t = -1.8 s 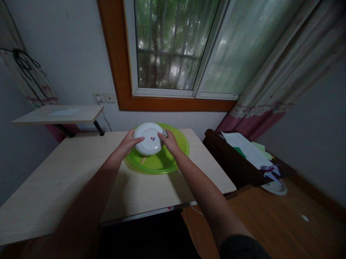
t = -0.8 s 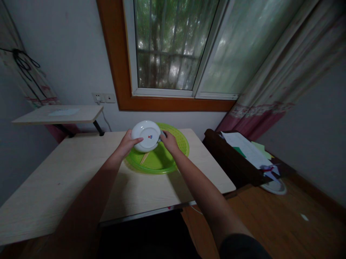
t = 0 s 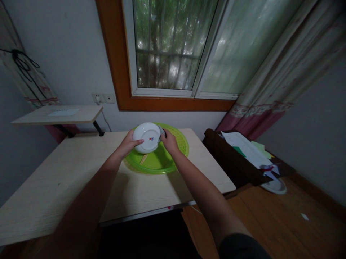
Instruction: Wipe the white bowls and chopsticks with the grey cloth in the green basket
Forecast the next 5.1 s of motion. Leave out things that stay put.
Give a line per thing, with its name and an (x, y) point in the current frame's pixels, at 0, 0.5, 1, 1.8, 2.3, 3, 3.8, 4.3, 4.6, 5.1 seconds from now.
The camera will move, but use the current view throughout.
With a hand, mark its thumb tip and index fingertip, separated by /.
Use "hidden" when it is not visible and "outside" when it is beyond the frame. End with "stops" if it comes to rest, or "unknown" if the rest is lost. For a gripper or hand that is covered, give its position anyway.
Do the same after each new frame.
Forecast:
shallow white bowl with floral pattern: (147, 137) (144, 139) (147, 137) (144, 133) (148, 139) (149, 140) (151, 134) (152, 131) (151, 132) (155, 133)
grey cloth: (163, 133) (149, 127) (161, 133) (161, 135) (163, 132) (163, 130) (169, 129) (163, 137) (158, 134) (145, 128)
left hand: (144, 140)/(139, 133) (145, 140)/(140, 132) (144, 140)/(139, 132) (140, 137)/(134, 132) (144, 141)/(140, 134) (144, 142)/(142, 134) (141, 139)/(140, 131) (140, 127)/(145, 130) (141, 126)/(146, 127) (143, 123)/(146, 127)
right hand: (161, 134)/(160, 129) (154, 139)/(147, 129) (162, 136)/(158, 129) (161, 138)/(157, 135) (164, 135)/(159, 127) (163, 131)/(159, 126) (159, 133)/(162, 130) (156, 141)/(159, 139) (153, 145)/(153, 144) (147, 137)/(141, 132)

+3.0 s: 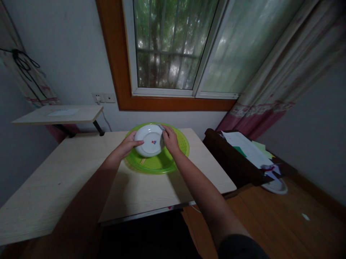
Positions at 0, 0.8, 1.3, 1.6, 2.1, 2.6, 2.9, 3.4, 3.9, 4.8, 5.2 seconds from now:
shallow white bowl with floral pattern: (149, 140) (151, 134) (152, 131) (152, 131) (155, 132) (150, 132) (151, 130) (149, 133) (153, 132) (150, 135) (154, 133)
grey cloth: (163, 130) (169, 129) (163, 137) (158, 134) (146, 128) (159, 133) (145, 134) (153, 123) (153, 141) (160, 132) (148, 143)
left hand: (145, 142)/(142, 134) (142, 139)/(140, 131) (140, 127)/(146, 130) (141, 126)/(146, 126) (143, 123)/(147, 126) (140, 122)/(143, 127) (139, 123)/(143, 127) (139, 123)/(144, 127) (141, 123)/(145, 128) stops
right hand: (164, 131)/(159, 126) (160, 132)/(163, 129) (156, 140)/(160, 139) (154, 145)/(153, 144) (147, 137)/(141, 131) (161, 134)/(159, 134) (147, 142)/(143, 142) (156, 131)/(154, 126) (157, 142)/(154, 140) (163, 135)/(163, 134) (150, 148)/(145, 147)

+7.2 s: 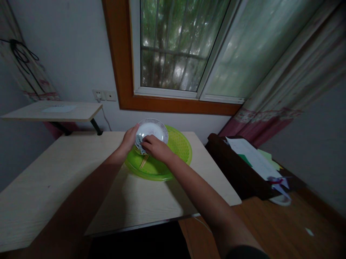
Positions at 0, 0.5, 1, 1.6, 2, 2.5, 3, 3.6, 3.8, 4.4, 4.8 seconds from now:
shallow white bowl with floral pattern: (152, 133) (150, 146) (148, 134) (156, 141) (155, 141) (153, 142) (149, 133) (152, 133) (155, 135) (150, 137) (151, 134)
grey cloth: (141, 143) (152, 131) (152, 140) (144, 140) (145, 136) (149, 129) (160, 132) (143, 141) (143, 136) (160, 132) (144, 145)
left hand: (139, 124)/(141, 130) (146, 128)/(149, 132) (135, 123)/(138, 129) (145, 128)/(147, 133) unknown
right hand: (144, 148)/(141, 146) (154, 137)/(151, 131) (154, 144)/(155, 140) (148, 142)/(142, 139) (148, 144)/(144, 142) (149, 141)/(146, 134) (158, 134)/(160, 135) (145, 148)/(143, 148) (143, 148)/(139, 143) (157, 134)/(160, 136) (145, 147)/(146, 149)

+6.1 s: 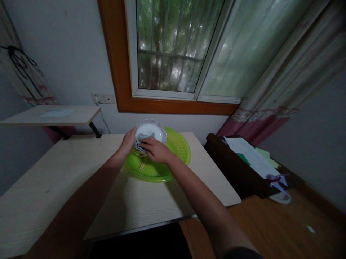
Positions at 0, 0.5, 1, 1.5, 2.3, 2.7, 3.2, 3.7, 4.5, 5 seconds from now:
shallow white bowl with floral pattern: (151, 133) (150, 139) (145, 131) (149, 132) (150, 133) (151, 133) (150, 133) (148, 134) (154, 141) (149, 136)
grey cloth: (142, 142) (155, 132) (160, 146) (162, 146) (164, 147) (164, 147) (164, 147) (170, 134) (148, 136) (153, 146)
left hand: (137, 127)/(140, 133) (141, 128)/(144, 133) (130, 125)/(135, 129) (133, 126)/(139, 128) (139, 130)/(139, 128) (135, 126)/(140, 129) (134, 126)/(139, 129) (134, 125)/(139, 130) (142, 130)/(146, 133) (137, 127)/(139, 133)
right hand: (146, 150)/(138, 146) (155, 139)/(153, 130) (163, 137)/(161, 141) (161, 136)/(160, 139) (163, 135)/(163, 137) (164, 134)/(164, 138) (164, 134)/(163, 139) (178, 127)/(176, 127) (146, 143)/(142, 137) (152, 138)/(156, 143)

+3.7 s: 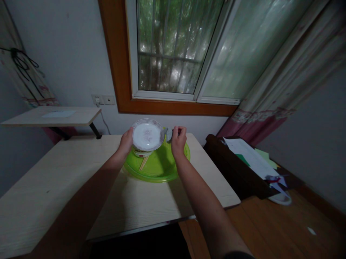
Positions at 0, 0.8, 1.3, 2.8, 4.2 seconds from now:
shallow white bowl with floral pattern: (148, 135) (153, 141) (149, 137) (144, 131) (148, 134)
grey cloth: (169, 135) (147, 137) (153, 146) (159, 151) (160, 156)
left hand: (134, 126)/(138, 130) (142, 130)/(145, 134) (136, 128)/(139, 134) unknown
right hand: (177, 128)/(175, 128) (145, 144)/(142, 138) (152, 138)/(156, 144) (161, 134)/(162, 141) (165, 132)/(161, 140)

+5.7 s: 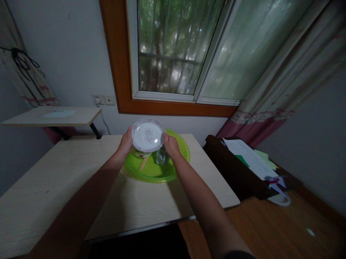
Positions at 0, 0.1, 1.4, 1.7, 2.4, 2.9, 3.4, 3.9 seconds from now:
left hand: (131, 126)/(138, 131) (132, 127)/(138, 131) (139, 133)/(139, 134) (139, 134)/(139, 134) (139, 130)/(140, 130) (141, 131)/(141, 130) (136, 126)/(137, 127) (146, 127)/(147, 130)
right hand: (165, 133)/(161, 141) (164, 133)/(162, 141) (163, 135)/(163, 143) (164, 135)/(163, 143) (160, 137)/(159, 142) (162, 135)/(161, 140) (165, 131)/(164, 135) (163, 140)/(164, 139)

